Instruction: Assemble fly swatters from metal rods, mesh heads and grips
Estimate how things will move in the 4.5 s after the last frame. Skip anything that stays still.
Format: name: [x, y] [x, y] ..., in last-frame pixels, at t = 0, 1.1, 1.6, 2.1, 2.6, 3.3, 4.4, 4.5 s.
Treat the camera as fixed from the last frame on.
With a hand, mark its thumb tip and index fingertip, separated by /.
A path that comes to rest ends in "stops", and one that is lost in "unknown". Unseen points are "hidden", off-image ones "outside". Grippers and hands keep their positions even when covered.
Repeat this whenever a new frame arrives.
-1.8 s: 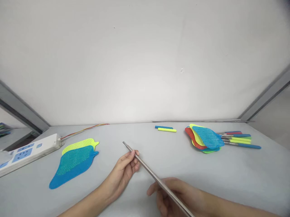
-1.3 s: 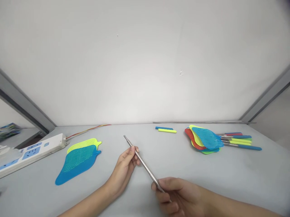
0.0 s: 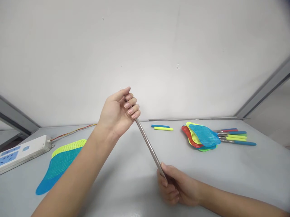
telescopic metal rod: [150, 146] [152, 154] [151, 156] [150, 157] [151, 156] [158, 160] [159, 163] [160, 164]
left hand: [131, 89]/[125, 99] [136, 94]/[123, 111] [137, 99]/[125, 113] [135, 101]/[126, 114] [135, 98]/[126, 115] [147, 105]/[139, 120] [148, 107]/[143, 123] [149, 107]/[143, 124]
right hand: [162, 163]/[166, 185] [163, 183]/[174, 205] [160, 181]/[174, 206] [159, 184]/[173, 208] [159, 183]/[175, 210] [163, 181]/[176, 203] [163, 182]/[175, 200] [164, 183]/[176, 201]

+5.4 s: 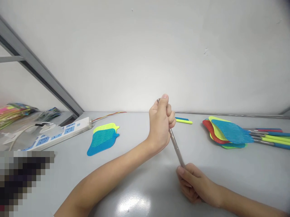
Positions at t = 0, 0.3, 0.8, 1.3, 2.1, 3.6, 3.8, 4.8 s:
telescopic metal rod: [177, 149] [177, 149] [176, 150] [176, 151] [177, 153] [178, 157] [179, 159] [177, 157]
left hand: [171, 95]/[163, 111] [172, 96]/[164, 113] [171, 98]/[164, 114] [170, 100]/[163, 115] [170, 101]/[164, 117] [174, 108]/[167, 125] [173, 109]/[167, 127] [170, 115]/[165, 130]

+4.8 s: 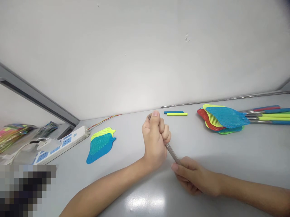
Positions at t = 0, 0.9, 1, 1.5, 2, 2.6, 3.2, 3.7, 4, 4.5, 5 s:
telescopic metal rod: [172, 153] [175, 156] [175, 157] [175, 156] [175, 157] [176, 159] [176, 160] [177, 162] [177, 163] [177, 163] [178, 160]
left hand: [158, 111]/[155, 128] [159, 119]/[157, 137] [159, 119]/[158, 137] [161, 119]/[162, 139] [163, 121]/[166, 143] [164, 124]/[168, 146] [165, 127]/[169, 149] [165, 131]/[172, 151] [165, 132]/[173, 151] [165, 136]/[174, 154] [157, 127]/[164, 145]
right hand: [171, 164]/[189, 179] [173, 164]/[190, 179] [173, 165]/[191, 180] [173, 164]/[189, 180] [173, 166]/[189, 180] [173, 164]/[191, 180] [172, 164]/[190, 180] [172, 165]/[189, 180] [171, 165]/[189, 182] [171, 165]/[189, 182] [170, 158]/[185, 174]

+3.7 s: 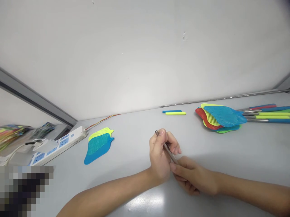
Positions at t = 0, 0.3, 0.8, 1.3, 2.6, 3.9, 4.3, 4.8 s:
telescopic metal rod: [175, 161] [175, 162] [175, 162] [176, 159] [175, 160] [172, 152] [174, 145] [168, 149]
blue mesh swatter head: [98, 148] [98, 148] [98, 148] [98, 148] [98, 148] [98, 148] [100, 144] [105, 141]
left hand: [163, 130]/[170, 150] [164, 132]/[171, 151] [163, 135]/[173, 154] [155, 127]/[162, 145] [159, 129]/[164, 141] [116, 132]/[120, 136] [110, 144]/[105, 135] [114, 141]/[107, 130]
right hand: [171, 164]/[188, 179] [170, 164]/[187, 181] [170, 165]/[187, 181] [169, 158]/[184, 173] [169, 157]/[184, 173] [167, 153]/[177, 166] [171, 143]/[172, 158] [168, 150]/[160, 148]

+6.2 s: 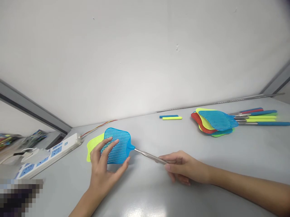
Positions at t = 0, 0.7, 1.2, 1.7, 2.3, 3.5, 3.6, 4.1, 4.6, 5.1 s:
telescopic metal rod: [160, 160] [159, 165] [160, 166] [160, 165] [160, 167] [162, 172] [163, 172] [161, 173] [152, 181] [145, 181]
blue mesh swatter head: [116, 146] [111, 146] [108, 148] [105, 149] [100, 152] [104, 165] [105, 161] [95, 166] [90, 156] [75, 161]
left hand: [125, 156]/[119, 142] [119, 160]/[114, 150] unknown
right hand: [165, 167]/[155, 164] [167, 172]/[155, 167] [168, 175]/[158, 172] [167, 173]/[155, 169] [167, 175]/[155, 171] [169, 178]/[164, 186] [170, 178]/[162, 183] [167, 177]/[154, 175] [168, 138]/[163, 143] [172, 119]/[173, 114]

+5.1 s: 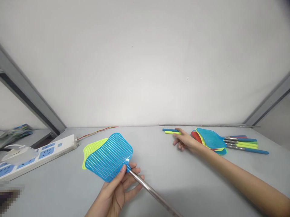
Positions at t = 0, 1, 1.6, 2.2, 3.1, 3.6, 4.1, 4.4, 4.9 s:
telescopic metal rod: [153, 192] [144, 164] [135, 154] [138, 158] [126, 172] [137, 162] [136, 162] [135, 163] [136, 173]
blue mesh swatter head: [110, 157] [97, 161] [88, 162] [91, 159] [74, 130] [91, 139] [88, 144] [75, 151] [80, 158]
blue handle grip: [171, 130] [172, 133] [171, 158] [171, 159] [166, 201] [174, 181] [174, 176] [173, 173] [168, 184]
left hand: [131, 168]/[135, 164] [114, 158]/[119, 156] [107, 155]/[110, 151] [109, 154]/[114, 150] [106, 154]/[107, 149] [105, 152]/[120, 142] [107, 152]/[120, 142] [109, 153]/[120, 143] [126, 170]/[133, 158]
right hand: [174, 134]/[175, 129] [175, 135]/[174, 136] [179, 154]/[177, 162] [179, 156]/[177, 164] [171, 190]/outside [178, 174]/[181, 195] [177, 171]/[177, 188] [177, 172]/[178, 186] [173, 183]/[171, 197]

